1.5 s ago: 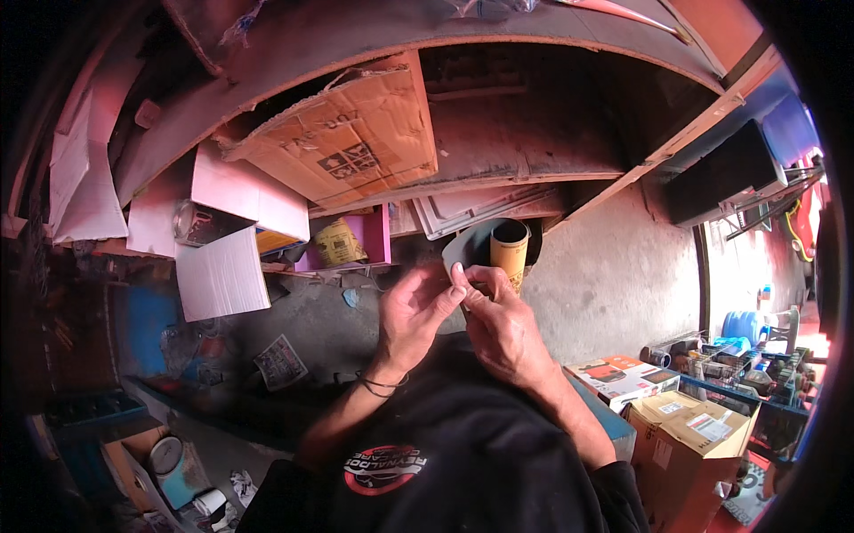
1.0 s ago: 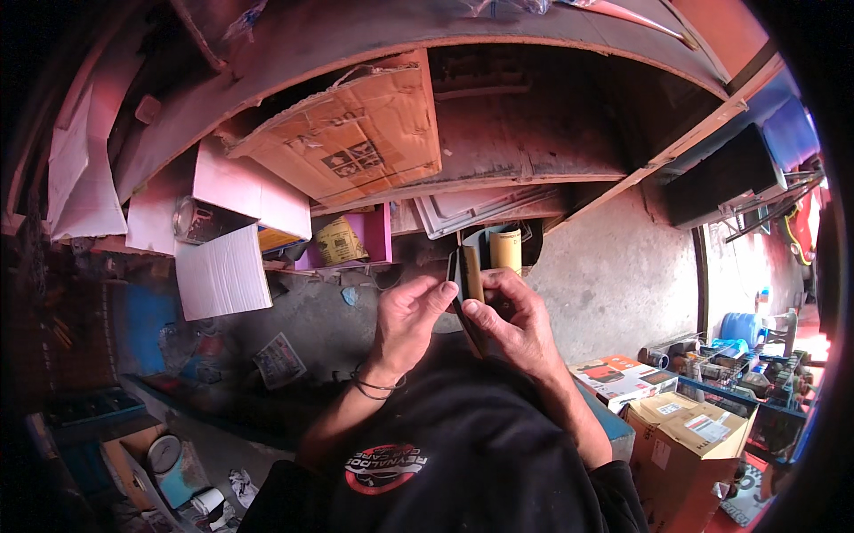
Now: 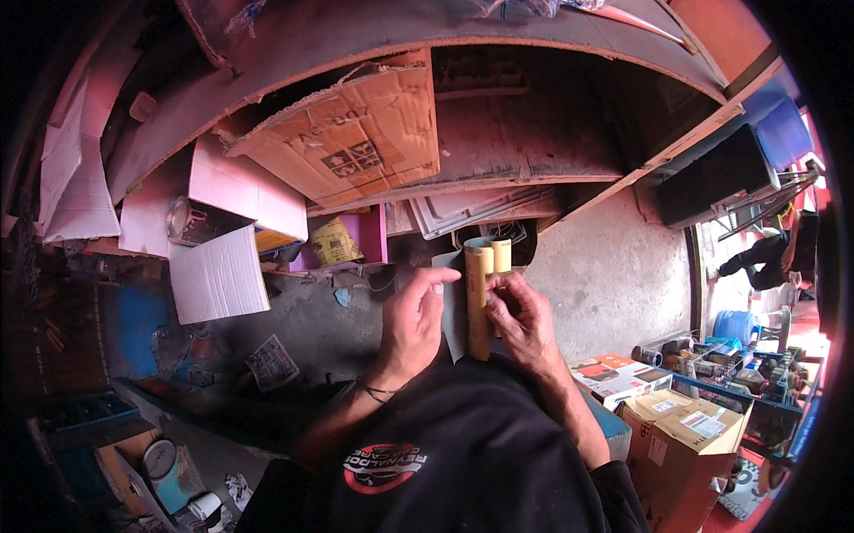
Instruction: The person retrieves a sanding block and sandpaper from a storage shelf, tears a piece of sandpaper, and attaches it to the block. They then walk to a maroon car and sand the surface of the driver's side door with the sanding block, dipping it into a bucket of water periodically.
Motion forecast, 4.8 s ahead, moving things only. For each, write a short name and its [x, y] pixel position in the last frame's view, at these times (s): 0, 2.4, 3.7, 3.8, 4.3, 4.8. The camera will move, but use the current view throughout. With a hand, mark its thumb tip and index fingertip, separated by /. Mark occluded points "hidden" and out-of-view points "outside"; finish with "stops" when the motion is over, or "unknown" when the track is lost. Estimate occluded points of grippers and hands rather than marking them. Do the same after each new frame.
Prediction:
curled yellow-backed sandpaper sheets: [478, 293] [448, 294] hidden hidden [335, 245] [332, 241]
left hand: [444, 287]/[450, 274] [408, 318]/[402, 286] [319, 254]/[329, 228] [313, 253]/[324, 229] [315, 256]/[325, 230] [316, 250]/[323, 222]
right hand: [484, 302]/[487, 291] [483, 290]/[467, 249] [372, 208]/[379, 200] [370, 201]/[379, 191] [367, 257]/[370, 262] [360, 278]/[359, 258]

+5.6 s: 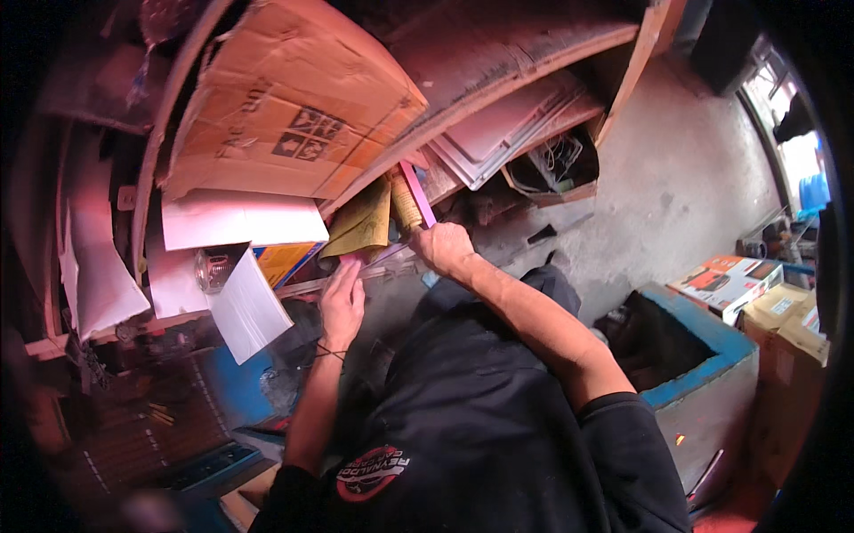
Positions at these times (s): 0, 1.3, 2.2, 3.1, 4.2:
pink plastic tray: [408, 207] [396, 171] hidden hidden hidden
lime green plastic tray: hidden [367, 172] [395, 241] [393, 218] [379, 219]
left hand: [360, 281]/[353, 259] [342, 300]/[347, 287] [362, 277]/[343, 230] [364, 230]/[358, 196] [371, 361]/[404, 351]
right hand: [420, 243]/[425, 238] [348, 189]/[362, 186] [390, 273]/[409, 256] [372, 258]/[390, 249] [395, 343]/[421, 315]

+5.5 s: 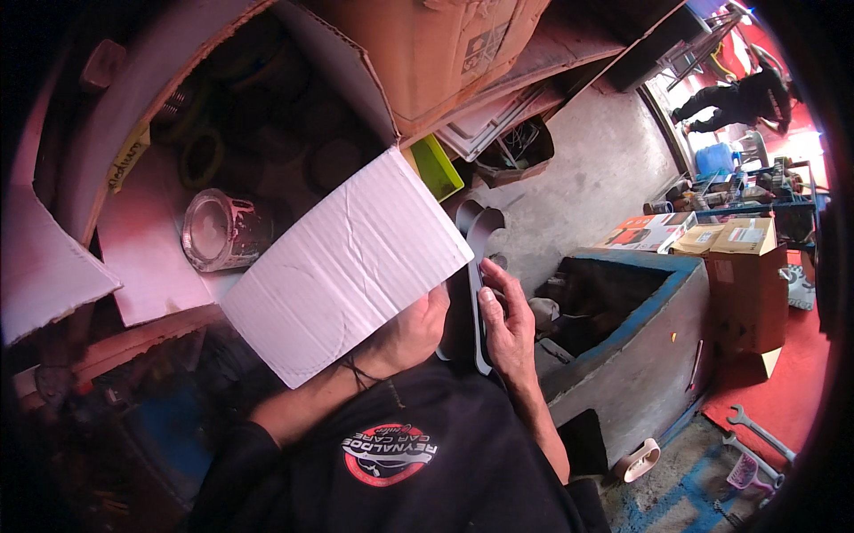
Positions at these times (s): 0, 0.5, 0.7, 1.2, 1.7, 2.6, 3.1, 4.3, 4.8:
grey sandpaper sheet with yellow back: [464, 286] [457, 280] [454, 277] [446, 297] [400, 277] [351, 316] [357, 323] hidden [477, 249]
yellow printed sandpaper sheet: [480, 290] [476, 285] [477, 283] [459, 308] [513, 280] [396, 207] [394, 156] hidden hidden
left hand: [437, 281]/[446, 250] [450, 278]/[451, 285] [453, 276]/[447, 281] [458, 292]/[458, 285] [360, 277]/[357, 269] [317, 302]/[317, 298] [328, 317]/[328, 313] [339, 299]/[336, 281] [457, 257]/[463, 230]
right hand: [483, 294]/[485, 266] [461, 302]/[479, 266] [461, 305]/[483, 269] [459, 308]/[462, 275] [541, 279]/[530, 263] [419, 212]/[410, 212] [386, 162]/[395, 184] [393, 244]/[391, 220] [485, 257]/[479, 239]

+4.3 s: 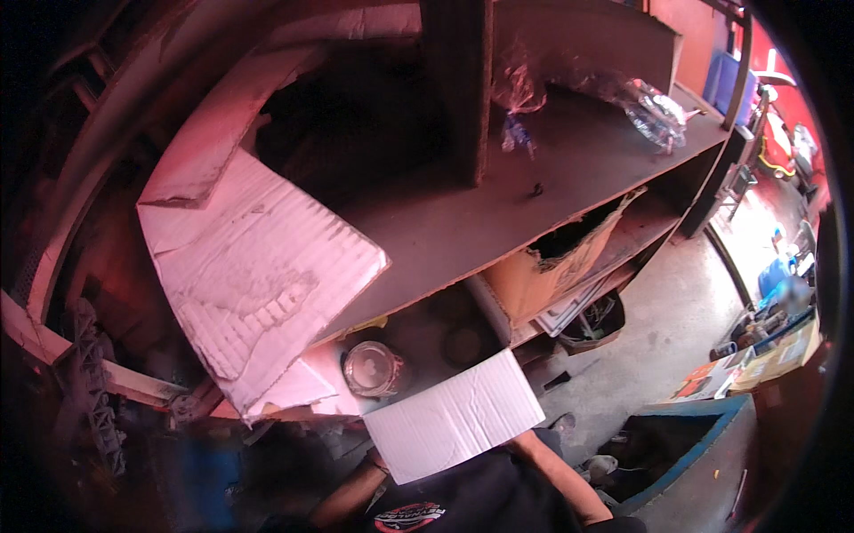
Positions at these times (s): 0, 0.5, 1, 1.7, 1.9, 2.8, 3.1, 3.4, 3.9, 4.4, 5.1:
grey sandpaper sheet with yellow back: hidden [547, 411] [620, 372] [702, 375] [711, 367] [733, 263] [747, 236] [764, 209] [770, 192] [774, 180] [772, 175]
left hand: [427, 434]/[428, 420] [531, 416]/[539, 395] [599, 377]/[598, 368] [701, 358]/[683, 370] [704, 349]/[691, 358] [718, 246]/[713, 254] [738, 215]/[737, 225] [756, 189]/[757, 198] [761, 175]/[762, 182] [766, 165]/[767, 169] [762, 161]/[763, 167]
right hand: [481, 400]/[482, 381] [553, 417]/[551, 402] [635, 388]/[633, 378] [710, 392]/[714, 385] [721, 385]/[724, 381] [750, 276]/[747, 272] [759, 251]/[756, 251] [774, 227]/[772, 228] [781, 208]/[779, 209] [786, 194]/[784, 194] [783, 185]/[781, 186]

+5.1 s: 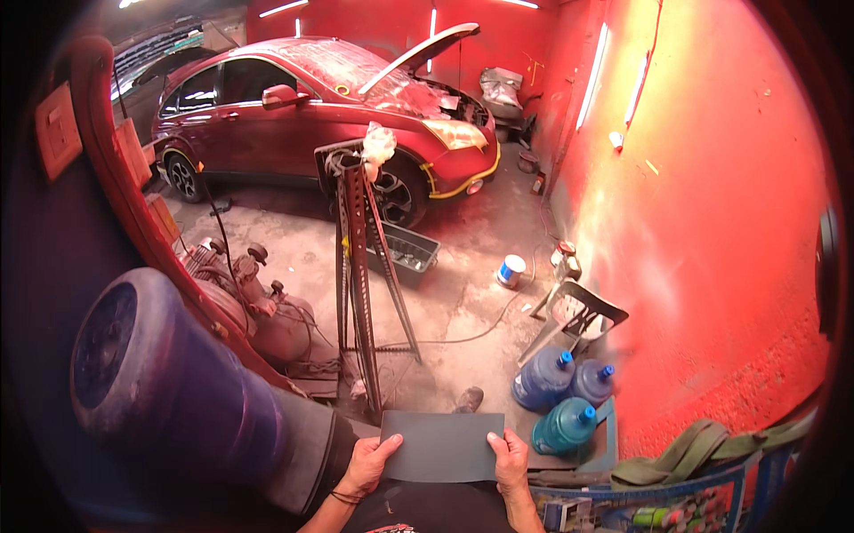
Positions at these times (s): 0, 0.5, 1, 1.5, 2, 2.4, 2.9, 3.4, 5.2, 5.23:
grey sandpaper sheet with yellow back: [442, 446] [486, 359] [513, 304] [496, 260] [455, 207] [430, 197] [387, 180] [357, 171] [224, 161] [220, 163]
left hand: [398, 437]/[407, 445] [454, 352]/[458, 362] [486, 293]/[490, 302] [471, 250]/[473, 253] [433, 204]/[437, 208] [406, 198]/[409, 202] [362, 185]/[364, 188] [333, 177]/[335, 179] [217, 160]/[216, 162] [214, 161]/[213, 163]
right hand: [491, 435]/[485, 434] [520, 351]/[516, 354] [541, 294]/[539, 303] [522, 253]/[520, 259] [479, 195]/[477, 198] [448, 184]/[450, 187] [402, 169]/[400, 173] [369, 161]/[372, 166] [222, 162]/[222, 167] [220, 160]/[220, 167]

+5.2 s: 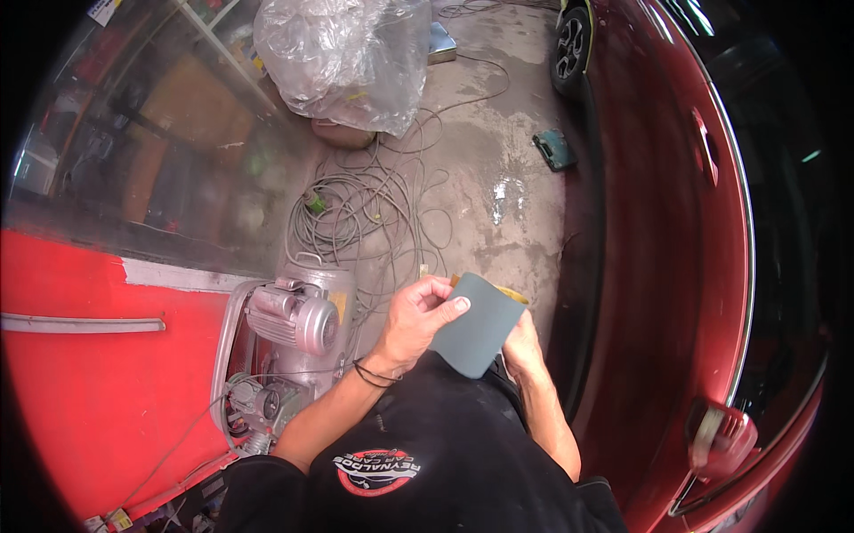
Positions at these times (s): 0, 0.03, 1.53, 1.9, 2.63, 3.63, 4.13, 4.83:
grey sandpaper sheet with yellow back: [478, 324] [474, 305] outside outside outside outside outside outside
left hand: [463, 306]/[460, 300] [461, 288]/[457, 283] outside outside outside outside outside outside
right hand: [493, 298]/[483, 292] [503, 281]/[490, 276] outside outside outside outside outside outside

